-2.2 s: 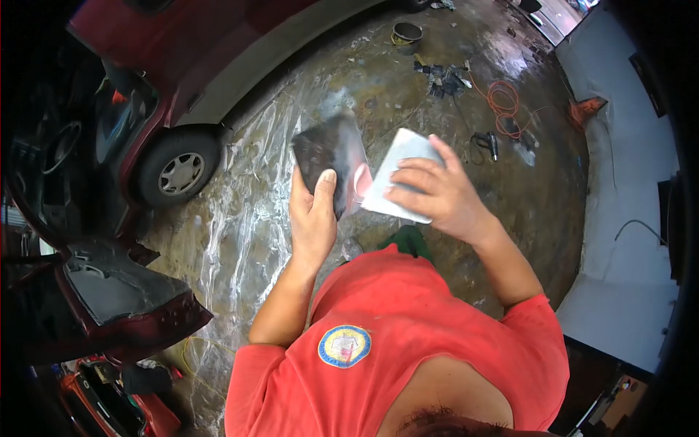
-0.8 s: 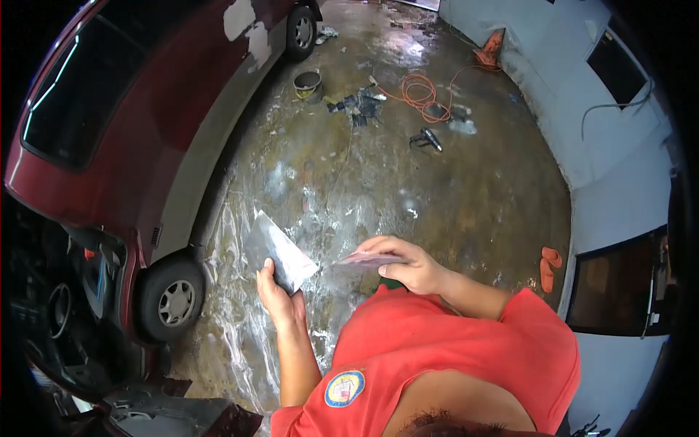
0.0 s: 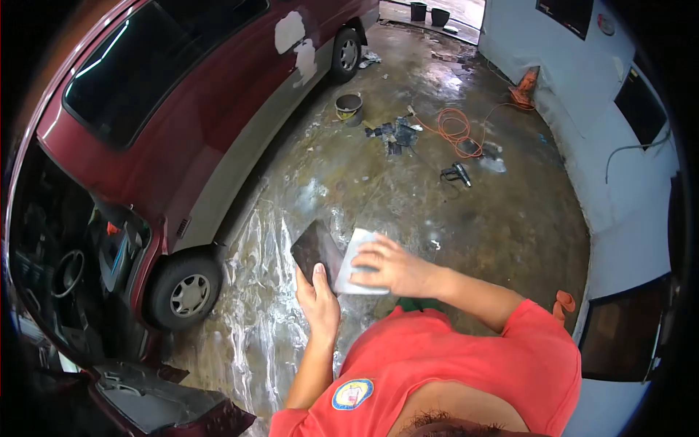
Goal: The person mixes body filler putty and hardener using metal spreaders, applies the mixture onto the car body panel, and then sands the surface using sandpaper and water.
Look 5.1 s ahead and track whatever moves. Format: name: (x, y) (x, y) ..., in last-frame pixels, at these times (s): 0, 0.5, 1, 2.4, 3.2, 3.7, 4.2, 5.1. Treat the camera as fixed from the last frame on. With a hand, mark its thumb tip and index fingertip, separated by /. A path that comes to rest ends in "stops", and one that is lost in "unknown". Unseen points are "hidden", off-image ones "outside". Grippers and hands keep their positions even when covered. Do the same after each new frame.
large metal spreader: (318, 252) (311, 256) (308, 252) (336, 256) (336, 209) (361, 99) (365, 70) (366, 20)
smaller metal spreader: (364, 262) (358, 267) (364, 247) (377, 232) (373, 204) (400, 92) (387, 67) (377, 18)
left hand: (317, 266)/(311, 252) (309, 264)/(304, 251) (311, 264)/(302, 249) (330, 264)/(325, 248) (328, 213)/(325, 207) (354, 98)/(357, 100) (363, 69)/(362, 72) (363, 19)/(364, 21)
right hand: (377, 280)/(353, 281) (370, 285)/(346, 284) (380, 270)/(359, 272) (392, 252)/(373, 249) (387, 222)/(364, 208) (403, 101)/(398, 88) (393, 78)/(379, 60) (377, 24)/(372, 15)

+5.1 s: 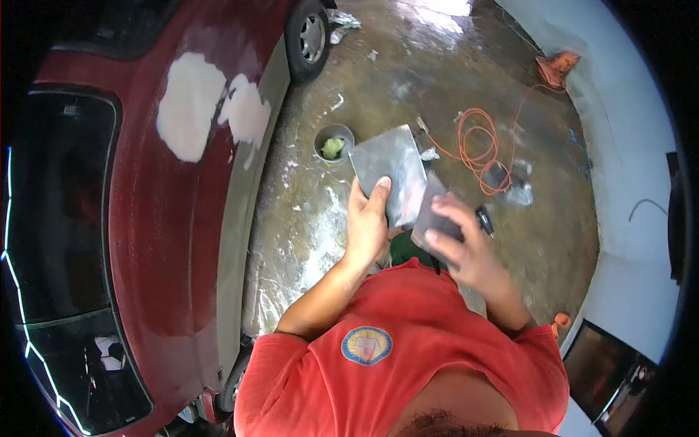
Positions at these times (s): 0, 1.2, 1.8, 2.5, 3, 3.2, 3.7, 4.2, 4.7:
large metal spreader: (389, 174) outside outside (318, 19) (349, 75) stops
smaller metal spreader: (438, 217) (439, 7) outside outside (239, 58) (232, 85) (231, 99) (227, 97) (226, 106)
left hand: (383, 178)/(380, 166) outside outside (321, 17)/(317, 25) (353, 75)/(352, 82) stops
right hand: (433, 250)/(425, 235) (448, 13)/(441, 3) outside outside (228, 49)/(244, 58) (229, 76)/(239, 78) (233, 89)/(234, 87) (228, 85)/(229, 85) (227, 95)/(227, 94)

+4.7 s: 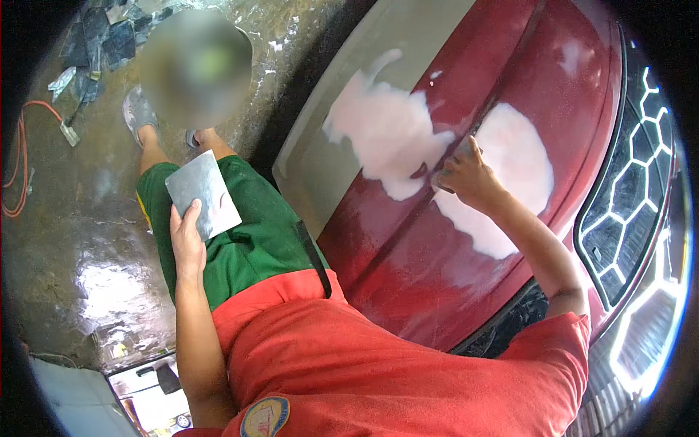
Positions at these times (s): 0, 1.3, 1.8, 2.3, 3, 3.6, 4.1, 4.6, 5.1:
large metal spreader: (203, 194) (225, 196) (299, 211) (270, 218) (217, 202) (206, 199) (201, 198) stops
smaller metal spreader: (457, 164) (463, 190) (356, 254) (368, 223) (453, 178) (447, 176) (454, 176) (455, 171) (457, 168)
left hand: (194, 200)/(192, 188) (213, 198)/(213, 186) (293, 221)/(289, 198) (281, 256)/(258, 212) (214, 213)/(210, 203) (203, 210)/(200, 201) (197, 209)/(193, 200) stops
right hand: (456, 182)/(448, 181) (464, 211)/(444, 205) (363, 280)/(340, 268) (358, 260)/(336, 242) (446, 202)/(435, 193) (438, 202)/(428, 198) (447, 198)/(436, 194) (447, 193)/(436, 191) (446, 189)/(438, 186)

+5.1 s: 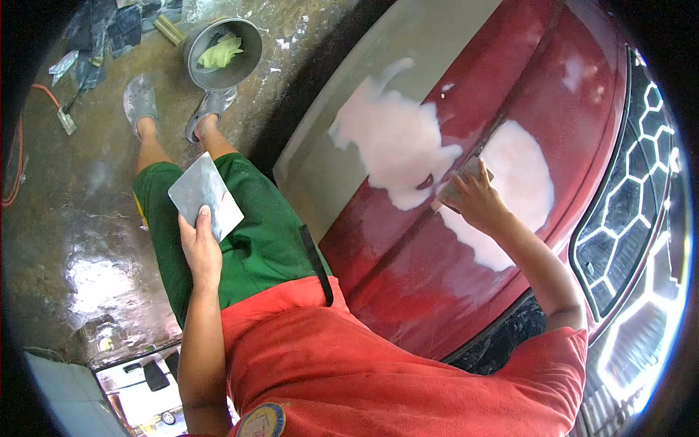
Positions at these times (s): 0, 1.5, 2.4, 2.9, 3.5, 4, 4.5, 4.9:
large metal spreader: (206, 197) (205, 197) (207, 197) (207, 199) (208, 198) (211, 196) (276, 206) (228, 207)
smaller metal spreader: (464, 182) (460, 194) (472, 190) (459, 183) (475, 209) (369, 255) (328, 251) (326, 231)
left hand: (201, 206)/(197, 197) (202, 207)/(197, 198) (200, 205)/(197, 197) (200, 207)/(197, 199) (202, 205)/(198, 197) (201, 203)/(195, 193) (272, 220)/(269, 203) (217, 224)/(200, 200)
right hand: (453, 202)/(444, 199) (451, 219)/(438, 209) (461, 213)/(447, 202) (452, 203)/(437, 198) (462, 236)/(450, 224) (374, 279)/(349, 264) (333, 286)/(316, 271) (337, 252)/(315, 236)

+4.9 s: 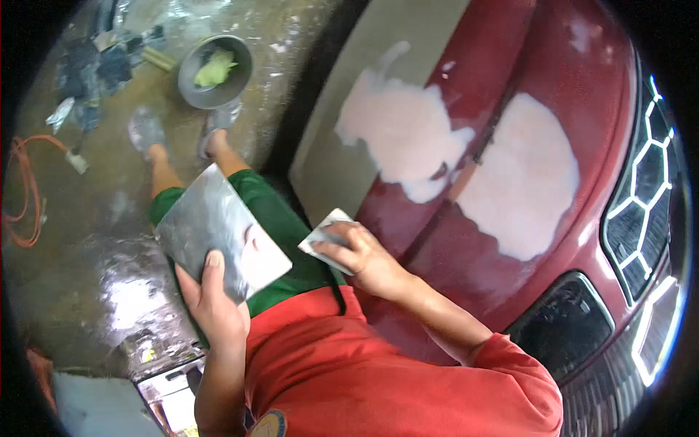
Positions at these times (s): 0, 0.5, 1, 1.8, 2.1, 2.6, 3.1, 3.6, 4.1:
large metal spreader: (222, 235) (257, 347) hidden hidden hidden hidden hidden hidden hidden
smaller metal spreader: (331, 240) (338, 299) outside hidden hidden hidden hidden hidden (616, 161)
left hand: (211, 253)/(196, 231) (260, 382)/(235, 341) unknown
right hand: (345, 260)/(319, 247) (351, 323)/(312, 341) outside unknown

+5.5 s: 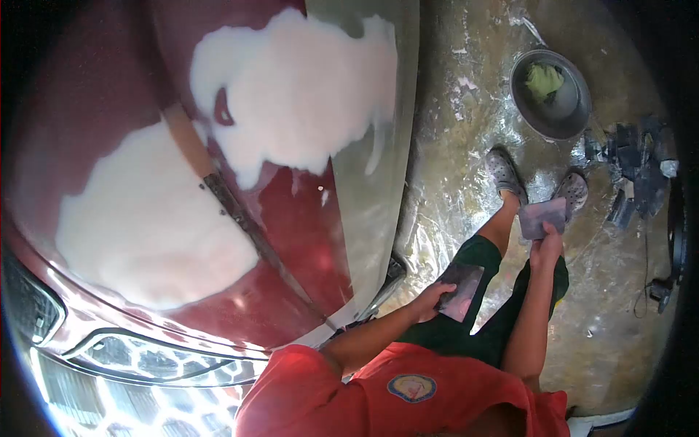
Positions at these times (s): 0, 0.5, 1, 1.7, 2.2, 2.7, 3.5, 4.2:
large metal spreader: (459, 291) (461, 289) (457, 285) (450, 278) (456, 290) (451, 289) (319, 383) (307, 430)
smaller metal spreader: (543, 217) (534, 213) (254, 276) (253, 277) (282, 303) (458, 268) (323, 416) outside
left hand: (455, 286)/(463, 282) (457, 283)/(464, 277) (451, 281)/(462, 276) (443, 286)/(458, 294) (450, 287)/(457, 285) (443, 289)/(456, 285) (311, 386)/(317, 371) (309, 435)/(308, 425)
right hand: (545, 222)/(550, 213) (539, 220)/(547, 206) (283, 262)/(237, 191) (278, 270)/(244, 211) (300, 300)/(274, 257) (467, 277)/(471, 248) (346, 434)/(316, 418) outside

